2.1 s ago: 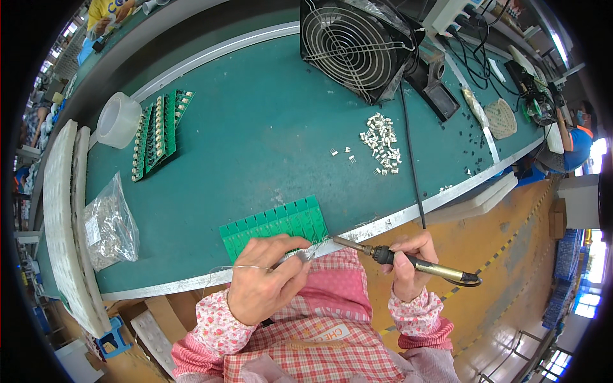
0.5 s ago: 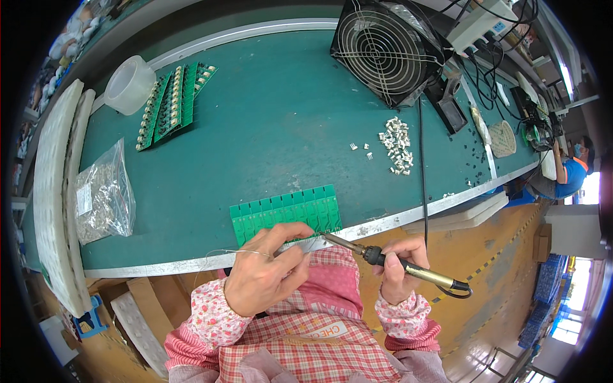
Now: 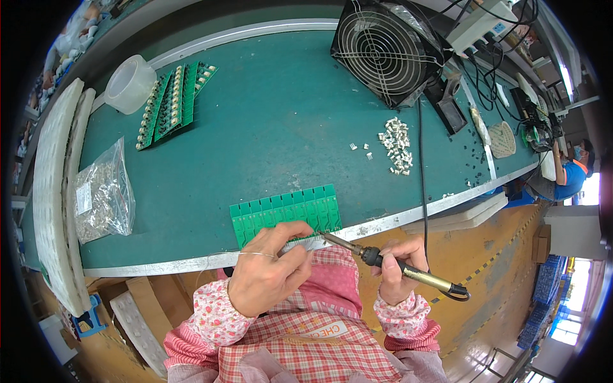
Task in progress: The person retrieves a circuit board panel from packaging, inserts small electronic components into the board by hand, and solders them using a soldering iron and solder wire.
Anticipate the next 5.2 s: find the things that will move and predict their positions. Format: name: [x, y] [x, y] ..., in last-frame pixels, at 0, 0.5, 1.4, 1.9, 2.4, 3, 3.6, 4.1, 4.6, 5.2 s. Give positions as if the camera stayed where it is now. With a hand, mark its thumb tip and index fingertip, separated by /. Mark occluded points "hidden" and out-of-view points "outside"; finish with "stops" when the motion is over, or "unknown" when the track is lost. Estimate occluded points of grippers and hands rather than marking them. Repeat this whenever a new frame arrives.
soldering iron: [391, 263] [397, 264] [384, 266] [380, 268] [373, 268] [379, 269] [367, 268] [367, 270] [358, 269] [355, 273]
solder wire: [253, 253] [246, 256] [243, 254] [238, 254] [239, 255] [229, 260] [231, 257] [219, 262] [222, 258] [227, 255]
left hand: [304, 255]/[290, 263] [296, 260]/[287, 262] [297, 257]/[288, 260] [288, 260]/[276, 265] [288, 257]/[280, 261] [278, 260]/[266, 267] [279, 261]/[272, 264] [265, 259]/[255, 265] [268, 262]/[259, 266] [273, 259]/[265, 261]
right hand: [383, 256]/[392, 252] [398, 256]/[399, 251] [378, 256]/[384, 254] [378, 261]/[384, 255] [368, 261]/[375, 256] [373, 260]/[379, 257] [362, 258]/[368, 254] [360, 263]/[368, 258] [355, 261]/[359, 255] [352, 267]/[360, 263]

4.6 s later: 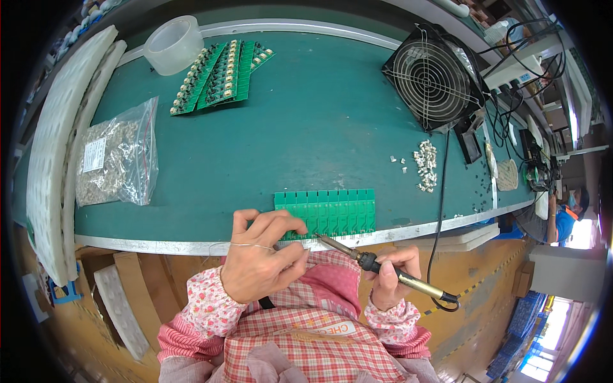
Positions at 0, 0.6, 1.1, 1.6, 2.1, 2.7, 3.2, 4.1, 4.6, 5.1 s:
soldering iron: [384, 269] [382, 273] [380, 273] [374, 272] [379, 270] [376, 270] [380, 273] [369, 273] [359, 271] [355, 272]
solder wire: [251, 245] [256, 242] [245, 242] [247, 243] [232, 241] [242, 242] [239, 241] [233, 241] stops
left hand: [298, 254]/[291, 257] [303, 252]/[297, 254] [292, 253]/[285, 255] [296, 252]/[290, 252] [279, 252]/[268, 255] [292, 254]/[287, 252] [287, 254]/[282, 252] [281, 254]/[275, 253] [273, 252]/[265, 254] [275, 249]/[268, 250]
right hand: [384, 261]/[385, 257] [381, 266]/[385, 264] [377, 268]/[382, 261] [370, 265]/[376, 261] [380, 263]/[381, 259] [374, 263]/[377, 259] [380, 266]/[383, 260] [366, 266]/[371, 261] [354, 264]/[360, 259] [350, 265]/[356, 260]

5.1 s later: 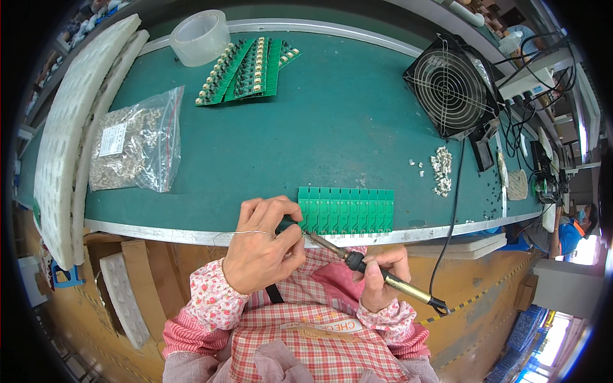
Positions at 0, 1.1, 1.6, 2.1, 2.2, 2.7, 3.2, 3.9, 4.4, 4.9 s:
green circuit board panel: [346, 211] [348, 210] [352, 189] [351, 193] stops
soldering iron: [372, 270] [411, 230] [420, 209] [436, 215] [440, 219] [411, 232] [414, 224] [409, 220] [408, 219] [429, 212]
solder wire: [251, 232] [247, 200] [247, 170] [249, 171] [250, 173] [254, 189] [251, 190] [250, 190] [250, 189] [250, 185]
left hand: [294, 244]/[288, 244] [287, 218]/[315, 199] [296, 193]/[308, 178] [307, 201]/[308, 182] [307, 204]/[309, 185] [307, 216]/[315, 197] [313, 217]/[314, 195] unknown
right hand: [367, 262]/[373, 258] [390, 229]/[407, 212] [392, 204]/[414, 189] [406, 212]/[430, 197] [419, 213]/[434, 202] [411, 226]/[404, 224] [415, 216]/[407, 213] [406, 209]/[397, 210] [406, 207]/[396, 208] [431, 203]/[422, 198]

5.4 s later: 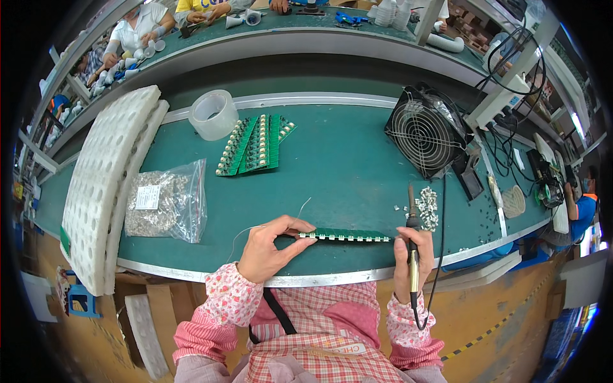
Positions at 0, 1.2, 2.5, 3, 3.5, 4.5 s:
green circuit board panel: [347, 236] [338, 233] [332, 236] stops
soldering iron: [414, 245] [376, 267] [393, 231] [385, 229] [381, 235] [381, 233]
solder wire: [262, 227] [250, 220] [277, 184] [279, 187] [280, 189] hidden
left hand: [308, 240]/[307, 230] [293, 223]/[287, 205] [314, 204]/[303, 209] [317, 208]/[306, 212] [316, 209]/[306, 211] unknown
right hand: [396, 241]/[402, 233] [359, 275]/[364, 266] [385, 221]/[389, 219] [381, 219]/[387, 223] [374, 229]/[381, 227] [373, 227]/[380, 226]

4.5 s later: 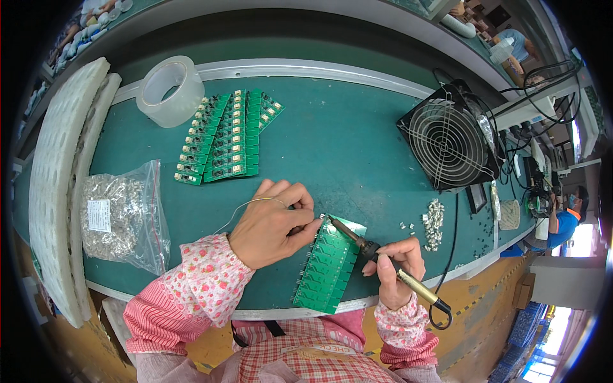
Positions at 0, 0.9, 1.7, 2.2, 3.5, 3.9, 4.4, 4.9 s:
soldering iron: [386, 261] [389, 273] [383, 274] [384, 272] [354, 290] [409, 276] [389, 273] [386, 273]
solder wire: hidden [263, 203] [265, 204] [265, 203] [248, 291] [234, 195] [245, 197] [247, 198]
right hand: [378, 255]/[385, 251] [388, 263]/[392, 261] [378, 265]/[383, 262] [379, 264]/[384, 260] [341, 303]/[336, 297] [395, 274]/[400, 267] [386, 267]/[387, 264] [382, 267]/[384, 263]

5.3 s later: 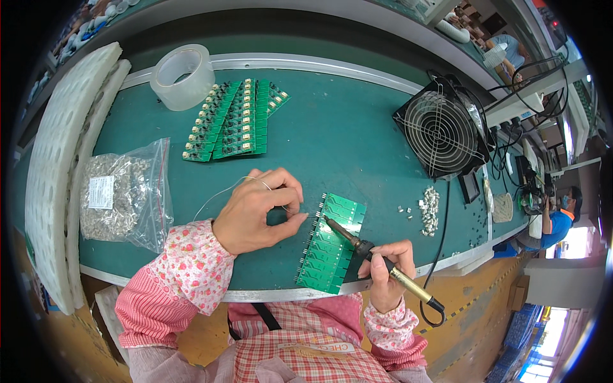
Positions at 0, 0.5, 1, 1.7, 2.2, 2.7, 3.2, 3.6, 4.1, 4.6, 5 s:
soldering iron: [380, 260] [384, 258] [382, 256] [390, 257] [385, 261] [381, 264] [379, 265] [381, 263] [379, 264] [387, 268] [380, 275]
right hand: [372, 255]/[378, 250] [380, 254]/[383, 250] [378, 251]/[380, 247] [385, 254]/[387, 248] [383, 256]/[385, 253] [379, 259]/[381, 257] [375, 260]/[378, 258] [378, 260]/[381, 256] [374, 259]/[377, 255] [383, 264]/[386, 260] [378, 269]/[381, 267]

